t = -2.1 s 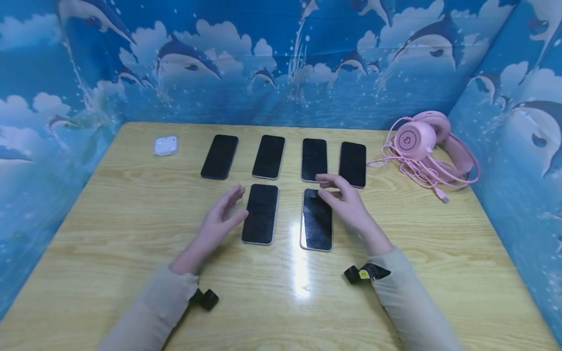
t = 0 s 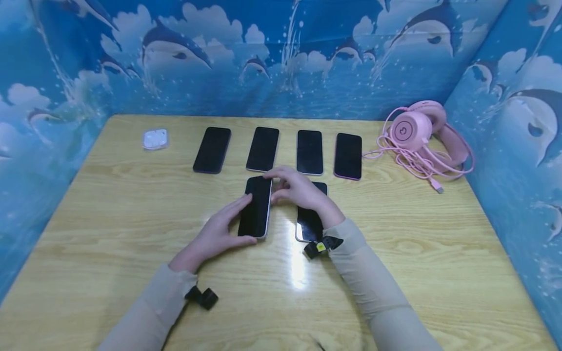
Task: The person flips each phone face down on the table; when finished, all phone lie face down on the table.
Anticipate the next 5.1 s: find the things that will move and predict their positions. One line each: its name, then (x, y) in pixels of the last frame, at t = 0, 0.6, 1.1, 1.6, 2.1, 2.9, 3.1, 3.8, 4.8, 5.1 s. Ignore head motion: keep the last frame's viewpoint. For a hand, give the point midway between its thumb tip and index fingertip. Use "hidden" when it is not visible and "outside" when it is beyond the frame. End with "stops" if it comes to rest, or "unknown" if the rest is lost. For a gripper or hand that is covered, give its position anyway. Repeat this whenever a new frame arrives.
left hand: (253, 217) (252, 216) (248, 215) (245, 215) (246, 213) (247, 207) (260, 202) (312, 214) (309, 217) (306, 211)
right hand: (266, 186) (255, 179) (251, 188) (254, 190) (260, 189) (269, 188) (296, 180) (322, 187) (321, 187) (318, 181)

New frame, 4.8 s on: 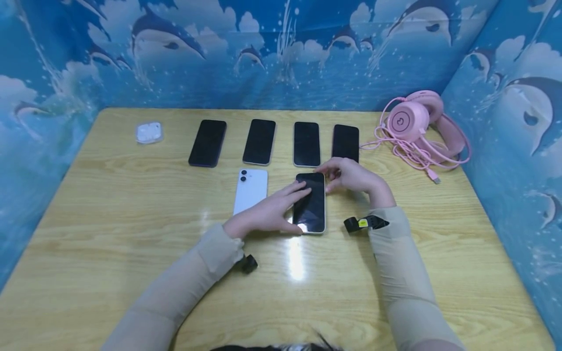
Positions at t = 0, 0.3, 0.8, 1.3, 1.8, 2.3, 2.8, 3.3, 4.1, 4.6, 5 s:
pale yellow smartphone: (309, 203) (306, 199) (297, 195) (288, 196) (295, 198) (302, 202) (302, 204) (298, 203) (287, 222) stops
left hand: (307, 211) (303, 205) (296, 195) (283, 193) (285, 198) (287, 202) (262, 168) (192, 138) (200, 149) stops
right hand: (319, 180) (315, 174) (300, 168) (293, 176) (298, 178) (305, 181) (306, 182) (305, 182) (248, 143) (222, 135) (217, 138)

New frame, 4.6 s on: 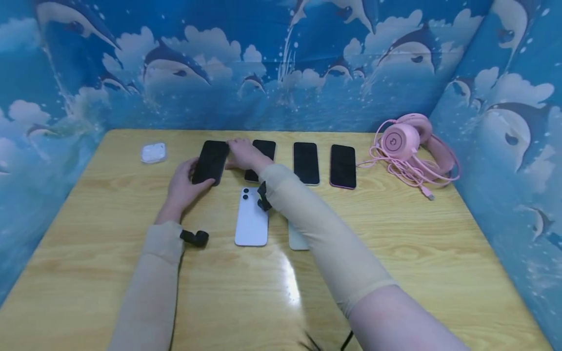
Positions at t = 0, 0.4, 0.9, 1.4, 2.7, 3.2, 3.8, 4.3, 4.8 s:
left hand: (206, 167) (205, 167) (206, 162) (201, 163) (194, 165) (193, 164) (198, 161) (241, 157) (249, 166)
right hand: (225, 153) (220, 156) (211, 148) (205, 159) (209, 169) (220, 167) (271, 160) (271, 163) (269, 168)

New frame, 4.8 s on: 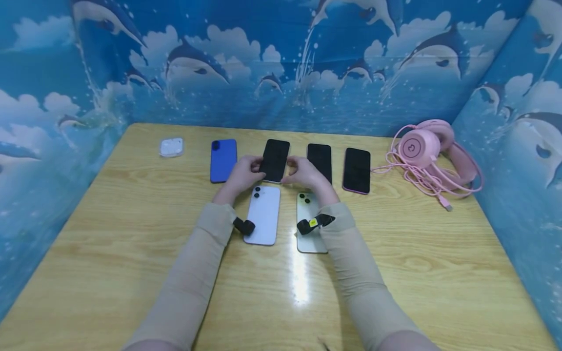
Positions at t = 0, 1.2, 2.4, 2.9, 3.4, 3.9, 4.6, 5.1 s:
white smartphone: (274, 161) (270, 155) (256, 158) (267, 160) stops
left hand: (263, 165) (267, 163) (246, 158) (256, 164) (258, 165) (259, 167) (292, 170) (311, 169)
right hand: (283, 168) (275, 155) (268, 168) (277, 168) (278, 170) (278, 171) (319, 164) (329, 168)

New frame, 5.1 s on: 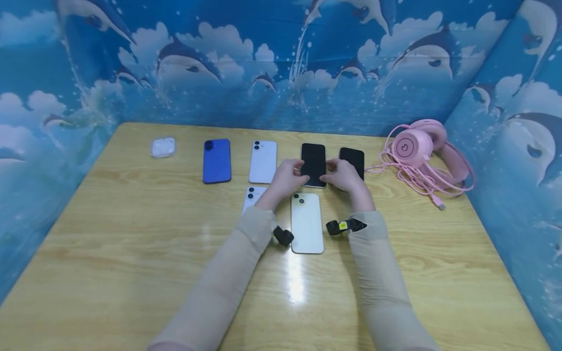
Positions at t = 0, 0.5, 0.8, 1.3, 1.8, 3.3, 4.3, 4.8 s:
white smartphone: (313, 165) (313, 165) (313, 164) (309, 157) (304, 155) (302, 161) stops
left hand: (306, 169) (305, 171) (305, 171) (303, 170) (301, 162) (291, 165) (308, 166) (346, 175)
right hand: (323, 167) (322, 167) (322, 165) (317, 153) (306, 154) (309, 165) (336, 163) (361, 174)

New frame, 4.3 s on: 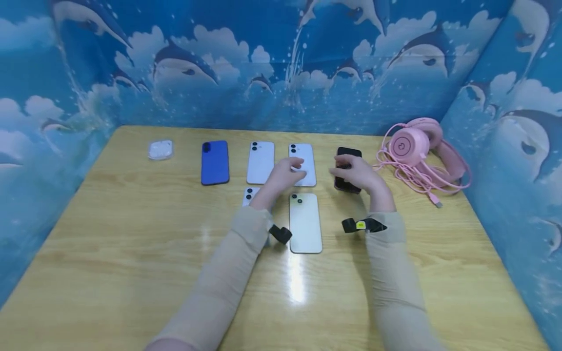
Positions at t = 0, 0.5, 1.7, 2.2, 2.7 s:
pink smartphone: (349, 170) (349, 169) (347, 165) (340, 156) (330, 156)
left hand: (305, 166) (343, 174) (339, 180) (343, 167) (332, 163)
right hand: (333, 162) (358, 173) (356, 168) (346, 157) (338, 165)

